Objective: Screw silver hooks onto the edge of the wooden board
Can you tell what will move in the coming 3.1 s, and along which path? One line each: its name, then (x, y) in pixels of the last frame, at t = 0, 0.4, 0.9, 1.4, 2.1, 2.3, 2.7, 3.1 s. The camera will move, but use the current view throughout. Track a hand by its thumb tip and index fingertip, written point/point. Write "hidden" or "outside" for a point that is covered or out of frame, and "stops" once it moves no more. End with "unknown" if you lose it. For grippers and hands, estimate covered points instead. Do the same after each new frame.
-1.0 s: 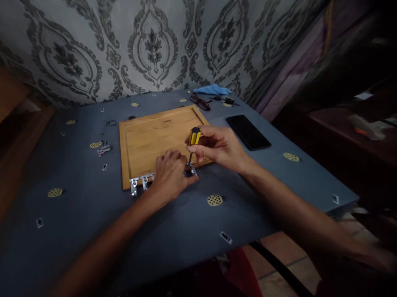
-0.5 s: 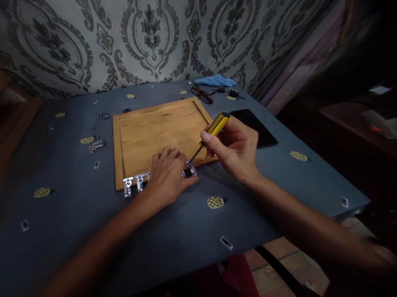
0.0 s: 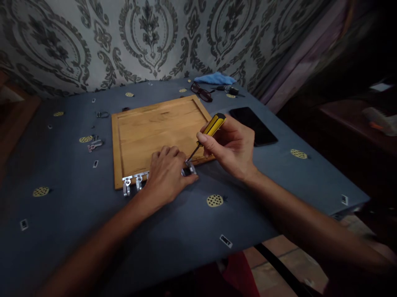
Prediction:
right hand: (191, 139)/(203, 139) (192, 149)/(195, 143) (187, 146)/(203, 145) (189, 143)/(205, 144) (193, 150)/(187, 143) (190, 151)/(196, 148) (191, 141)/(204, 142) (187, 146)/(201, 146)

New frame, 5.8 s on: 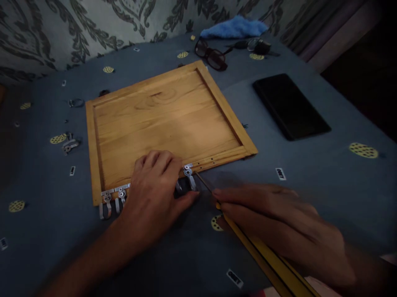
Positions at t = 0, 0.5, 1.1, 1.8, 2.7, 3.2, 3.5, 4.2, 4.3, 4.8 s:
yellow and black screwdriver: hidden hidden (259, 180) (224, 163) (188, 158) (194, 165) (200, 160) (212, 155) (212, 156) (209, 156)

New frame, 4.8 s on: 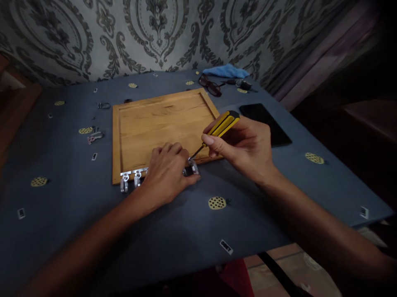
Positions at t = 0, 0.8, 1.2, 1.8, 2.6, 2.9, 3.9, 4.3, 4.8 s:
yellow and black screwdriver: (215, 134) (217, 134) (219, 138) (221, 133) (215, 137) (226, 132) (212, 135) (214, 136) (210, 134)
right hand: (196, 142)/(203, 138) (203, 142)/(203, 142) (199, 143)/(211, 148) (205, 139)/(211, 141) (192, 147)/(208, 146) (204, 138)/(212, 139) (196, 150)/(203, 149) (193, 148)/(206, 146) (200, 143)/(196, 143)

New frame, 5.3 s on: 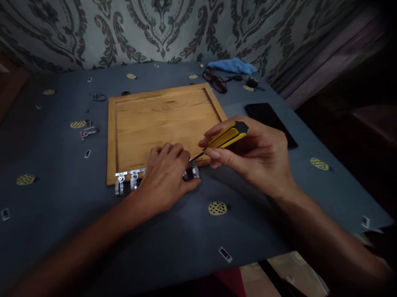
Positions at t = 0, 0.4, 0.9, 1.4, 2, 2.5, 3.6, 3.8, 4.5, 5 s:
yellow and black screwdriver: (220, 141) (223, 142) (238, 132) (221, 138) (223, 139) (216, 126) (202, 131) (200, 131) (196, 132) (192, 139)
left hand: (196, 178)/(189, 163) (196, 177)/(188, 163) (196, 178)/(187, 165) (196, 178)/(187, 165) (196, 178)/(187, 164) (165, 136)/(160, 138) (80, 114)/(74, 110) (86, 112)/(79, 106) (83, 105)/(84, 109) (181, 141)/(177, 146)
right hand: (202, 153)/(203, 143) (199, 151)/(216, 152) (212, 139)/(228, 140) (202, 148)/(214, 148) (203, 149)/(221, 151) (211, 129)/(218, 123) unknown

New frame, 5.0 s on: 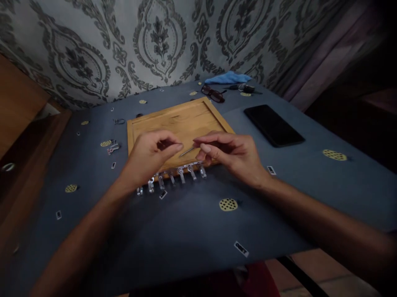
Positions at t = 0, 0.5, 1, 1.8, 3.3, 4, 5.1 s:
small metal screw: (183, 146) (207, 150) (208, 150) (198, 164) stops
left hand: (184, 145)/(182, 150) (223, 144)/(203, 156) (208, 180)/(195, 164) (206, 183)/(194, 167) (205, 181)/(195, 168) (206, 181)/(195, 168) (209, 182)/(196, 167)
right hand: (198, 147)/(193, 142) (206, 155)/(206, 150) (209, 152)/(207, 151) (204, 165)/(197, 167) (206, 166)/(197, 167) (206, 166)/(199, 165) (215, 145)/(207, 137)

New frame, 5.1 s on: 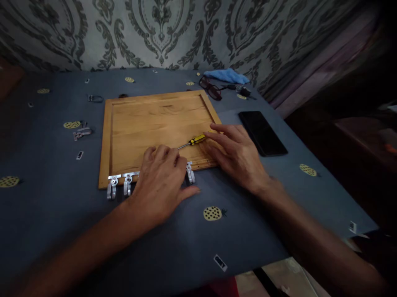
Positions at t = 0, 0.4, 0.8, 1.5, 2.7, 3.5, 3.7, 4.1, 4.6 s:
yellow and black screwdriver: (192, 142) (192, 142) (192, 139) (192, 140) (191, 139) (220, 136) (221, 144) (222, 146) (214, 149)
right hand: (208, 145)/(201, 135) (203, 144)/(196, 135) (202, 150)/(196, 144) (192, 173)/(183, 167) (205, 147)/(200, 134) (210, 137)/(216, 136) (216, 138)/(213, 141) (221, 141)/(217, 144) (197, 151)/(211, 150)

